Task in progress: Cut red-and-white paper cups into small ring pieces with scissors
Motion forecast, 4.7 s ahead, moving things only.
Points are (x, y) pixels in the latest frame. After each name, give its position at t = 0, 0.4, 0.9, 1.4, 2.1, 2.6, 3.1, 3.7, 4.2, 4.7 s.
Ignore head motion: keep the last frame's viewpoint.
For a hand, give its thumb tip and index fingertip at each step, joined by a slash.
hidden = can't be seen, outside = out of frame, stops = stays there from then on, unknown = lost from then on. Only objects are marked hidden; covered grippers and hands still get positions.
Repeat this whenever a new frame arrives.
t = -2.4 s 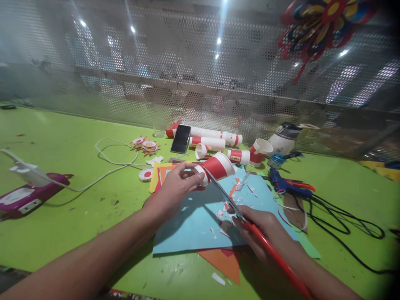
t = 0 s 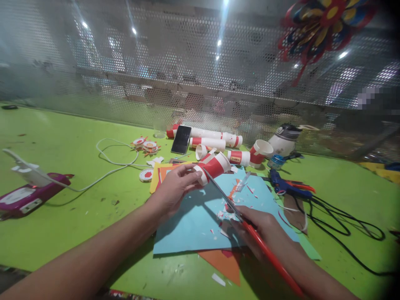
red-and-white paper cup with base: (212, 168) (213, 169) (213, 170) (212, 170) (213, 171) (214, 171) (213, 170) (214, 168) (215, 172) (204, 179)
left hand: (204, 173)/(202, 167) (205, 174)/(204, 170) (206, 174)/(203, 172) (203, 172)/(201, 168) (205, 174)/(203, 170) (205, 174)/(202, 166) (207, 175)/(201, 168) (207, 176)/(208, 169) (213, 180)/(210, 170) (209, 182)/(205, 168)
right hand: (231, 220)/(233, 232) (236, 223)/(228, 228) (237, 226)/(230, 227) (237, 226)/(235, 233) (239, 229)/(233, 232) (234, 224)/(230, 228) (235, 224)/(232, 229) (233, 219)/(226, 218) (238, 221)/(228, 205) (234, 213)/(228, 212)

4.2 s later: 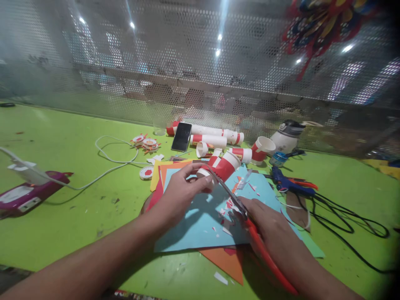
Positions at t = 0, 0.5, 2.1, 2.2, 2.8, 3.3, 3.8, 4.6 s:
red and yellow handled scissors: (249, 222) (246, 215) (238, 220) (233, 222) (229, 219) stops
red-and-white paper cup with base: (217, 169) (205, 176) (177, 155) (184, 154) (209, 186) (208, 183) stops
red-and-white bottomless paper cup sleeve: hidden (227, 179) (227, 179) (227, 179) (228, 166) (226, 160) (277, 129) (264, 141)
left hand: (215, 178)/(212, 168) (210, 179)/(206, 166) (182, 153)/(180, 155) (185, 153)/(185, 151) (215, 183)/(213, 176) (213, 181)/(211, 174) stops
right hand: (240, 219)/(230, 203) (236, 211)/(230, 210) (230, 224)/(232, 213) (226, 228)/(229, 215) (229, 172)/(228, 157) (223, 163)/(222, 155) (276, 128)/(280, 123) (264, 136)/(267, 132)

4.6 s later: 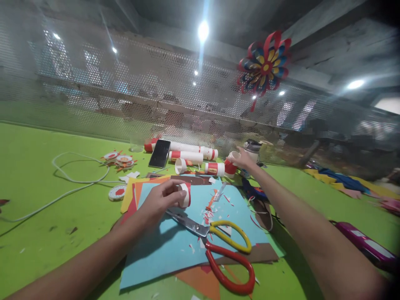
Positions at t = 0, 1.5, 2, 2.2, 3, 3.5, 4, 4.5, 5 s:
red-and-white paper cup with base: (184, 195) (184, 193) (183, 194) (183, 194) (184, 195) (184, 194) (187, 201) (181, 192) (176, 185)
red-and-white bottomless paper cup sleeve: (234, 157) (227, 188) (231, 181) (243, 167) (229, 168) stops
left hand: (188, 191)/(186, 185) (187, 190)/(186, 185) (187, 190)/(186, 185) (187, 190)/(185, 185) (188, 192)/(187, 187) (187, 191)/(186, 185) (191, 199)/(191, 193) (184, 187)/(185, 177) (177, 180)/(181, 170)
right hand: (233, 153)/(235, 149) (221, 179)/(220, 169) (231, 181)/(232, 174) (242, 164)/(243, 161) (225, 168)/(225, 164) unknown

